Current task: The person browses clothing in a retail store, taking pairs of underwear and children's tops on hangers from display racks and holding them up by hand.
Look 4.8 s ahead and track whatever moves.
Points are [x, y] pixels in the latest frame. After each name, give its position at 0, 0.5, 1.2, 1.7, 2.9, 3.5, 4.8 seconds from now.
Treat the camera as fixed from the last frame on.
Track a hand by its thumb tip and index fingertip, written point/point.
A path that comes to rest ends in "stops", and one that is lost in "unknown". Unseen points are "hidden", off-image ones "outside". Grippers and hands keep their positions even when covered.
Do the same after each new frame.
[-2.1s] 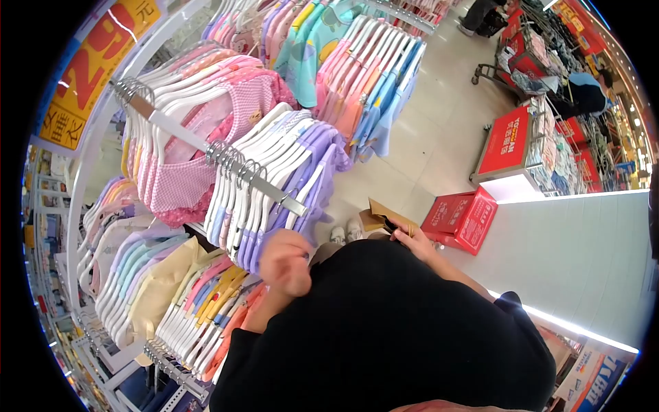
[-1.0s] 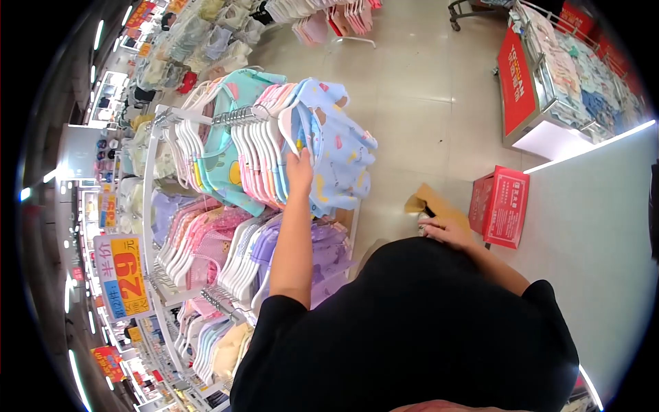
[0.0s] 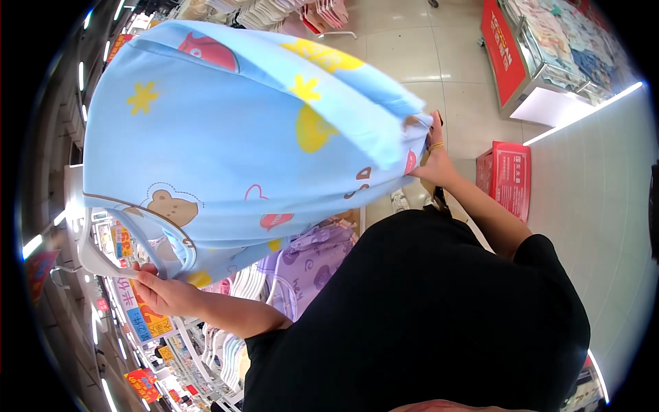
brown paper bag: [441, 200] [432, 127] [375, 109] [351, 124] [420, 80] [367, 30] [271, 42]
light blue bear-print top: [247, 149] [351, 164] [369, 146] [328, 126] [328, 126] [328, 126] hidden
left hand: [137, 276]/[139, 262] [229, 208]/[227, 204] [276, 172]/[276, 169] [293, 151]/[281, 139] [336, 82]/[331, 79] [317, 70]/[318, 76] [273, 99]/[279, 100]
right hand: [404, 169]/[436, 112] [416, 148]/[412, 143] [386, 130]/[382, 120] [362, 123]/[360, 118] [429, 81]/[436, 82] [391, 38]/[400, 40] [282, 41]/[286, 37]

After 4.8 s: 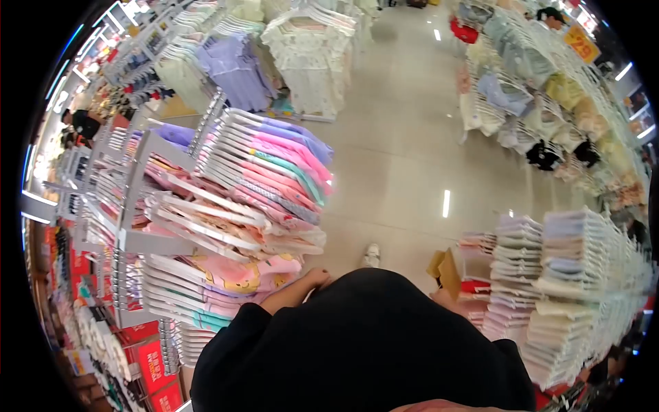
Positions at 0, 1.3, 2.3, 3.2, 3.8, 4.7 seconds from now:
brown paper bag: [445, 271] [474, 159] [357, 86] [302, 88] [287, 95] hidden
purple cartoon-print T-shirt: [299, 136] [299, 136] [272, 115] [263, 121] [251, 109] [275, 99]
left hand: [329, 276]/[329, 276] [383, 122]/[382, 124] [289, 99]/[268, 103] [272, 109]/[271, 118] [268, 80]/[268, 91] [282, 65]/[281, 66]
right hand: [429, 295]/[435, 297] [459, 154]/[462, 163] [360, 76]/[370, 80] [307, 90]/[318, 88] [285, 90]/[278, 99] [281, 91]/[282, 89]

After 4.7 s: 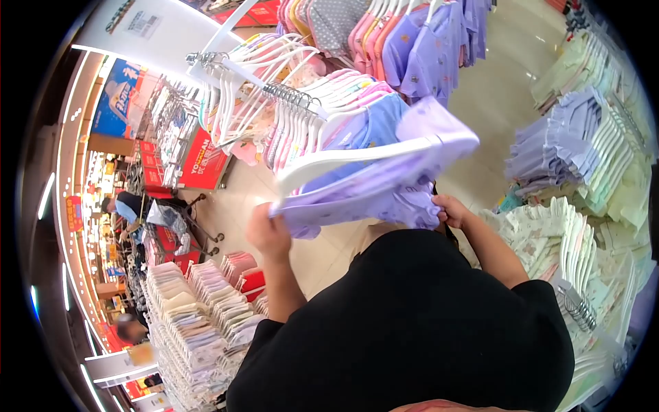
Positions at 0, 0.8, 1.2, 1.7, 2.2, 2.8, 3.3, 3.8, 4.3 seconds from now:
brown paper bag: hidden hidden [459, 193] [473, 204] [492, 176] [511, 166] [511, 138] [517, 126] [515, 120]
purple cartoon-print T-shirt: [381, 185] [390, 177] [391, 168] [396, 148] stops
purple top with small orange prints: [432, 57] [432, 57] [432, 57] [432, 57] [432, 57] [432, 57] [447, 33] [457, 35] [454, 34]
left hand: [277, 207]/[271, 206] [329, 186]/[324, 184] [344, 183]/[331, 175] [415, 186]/[413, 166] [430, 144]/[427, 143] [432, 111]/[432, 108] [437, 34]/[424, 25] [455, 32]/[444, 34] [437, 27]/[427, 26]
right hand: [432, 198]/[435, 202] [452, 207]/[457, 211] [455, 205]/[456, 208] [472, 199]/[465, 201] [492, 192]/[491, 199] [503, 172]/[504, 175] [509, 147]/[510, 148] [517, 135]/[516, 136] [515, 128]/[513, 133]

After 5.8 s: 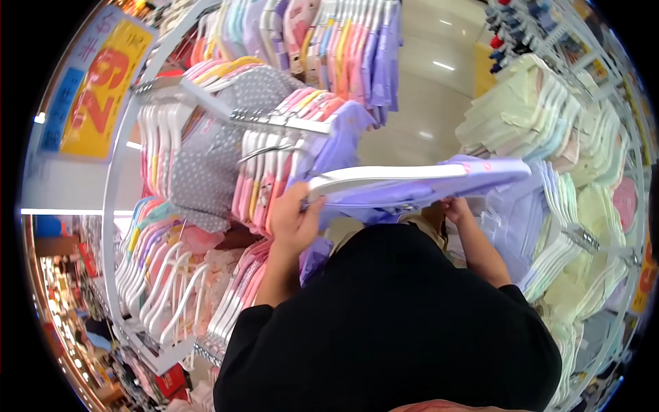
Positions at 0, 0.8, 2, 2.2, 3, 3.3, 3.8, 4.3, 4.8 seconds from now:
brown paper bag: [435, 214] hidden [421, 185] [436, 184] [467, 158] [473, 160] [475, 147] [470, 96] [463, 44]
purple top with small orange prints: [412, 191] [414, 189] [348, 159] stops
purple top with white prints: [387, 57] [387, 57] [387, 57] [387, 57] [382, 56] [381, 60] [392, 56] [417, 52] [459, 86]
left hand: [321, 194]/[318, 183] [358, 204]/[360, 197] [368, 183]/[360, 170] [388, 171]/[376, 155] [406, 55]/[384, 40] [400, 47]/[389, 50] [402, 31]/[396, 31] outside [413, 17]/[412, 14]
right hand: [447, 184]/[442, 181] [418, 185]/[403, 188] [445, 178]/[433, 186] [447, 193]/[446, 204] [467, 173]/[469, 183] [470, 176]/[472, 184] [476, 156]/[473, 165] [468, 90]/[478, 89] [463, 57]/[461, 57]

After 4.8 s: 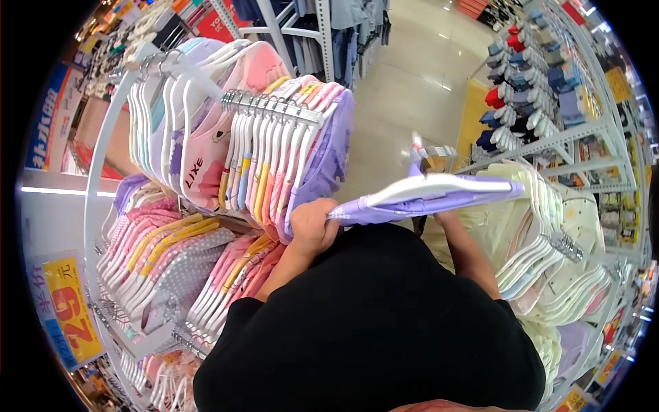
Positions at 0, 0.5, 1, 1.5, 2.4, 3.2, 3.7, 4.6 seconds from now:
brown paper bag: [438, 162] [387, 162] hidden hidden [454, 179] [455, 165] [451, 112] [440, 74]
purple top with white prints: [422, 201] [402, 181] [378, 173] [372, 168] [300, 169] [300, 169] hidden hidden
pale gray-blue boxer briefs: [348, 12] [348, 12] [348, 12] [348, 12] [348, 12] [348, 12] [348, 12] outside
left hand: [339, 210]/[337, 208] [326, 205]/[322, 202] [327, 211]/[321, 209] [319, 202]/[316, 202] [384, 162]/[372, 160] [361, 133]/[355, 134] [379, 82]/[377, 85] outside
right hand: [430, 187]/[429, 182] [418, 179]/[417, 174] [404, 183]/[407, 182] [422, 180]/[424, 181] [447, 191]/[449, 194] [453, 177]/[455, 185] [457, 128]/[459, 135] [452, 83]/[453, 86]

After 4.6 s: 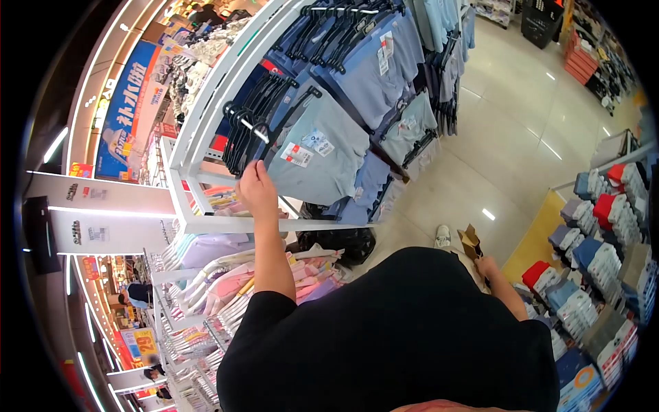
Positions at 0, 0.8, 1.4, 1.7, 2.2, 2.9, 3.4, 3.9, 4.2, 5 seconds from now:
brown paper bag: [470, 243] [468, 206] [436, 131] [433, 150] [435, 167] [438, 164] [464, 190] [471, 170] [457, 177] [456, 201]
pale gray-blue boxer briefs: [319, 152] [337, 142] [373, 178] [353, 167] [313, 154] stops
blue boxer briefs: [369, 187] [369, 187] [369, 187] [369, 187] [369, 187] [366, 186] [372, 193] [409, 212] [401, 212] [370, 206]
left hand: [264, 164]/[254, 161] [250, 176]/[246, 178] [273, 180]/[263, 180] [266, 179]/[257, 182] [262, 166]/[255, 168] [342, 190]/[322, 178] [359, 208]/[358, 213] [355, 209]/[360, 217] [344, 210]/[346, 219] [347, 210]/[350, 217]
right hand: [475, 263]/[477, 264] [491, 185]/[471, 188] [439, 180]/[431, 181] [433, 170]/[426, 171] [441, 168]/[420, 169] [458, 176]/[439, 179] [473, 179]/[455, 178] [446, 205]/[443, 173] [436, 211]/[446, 216] [446, 213]/[452, 220]

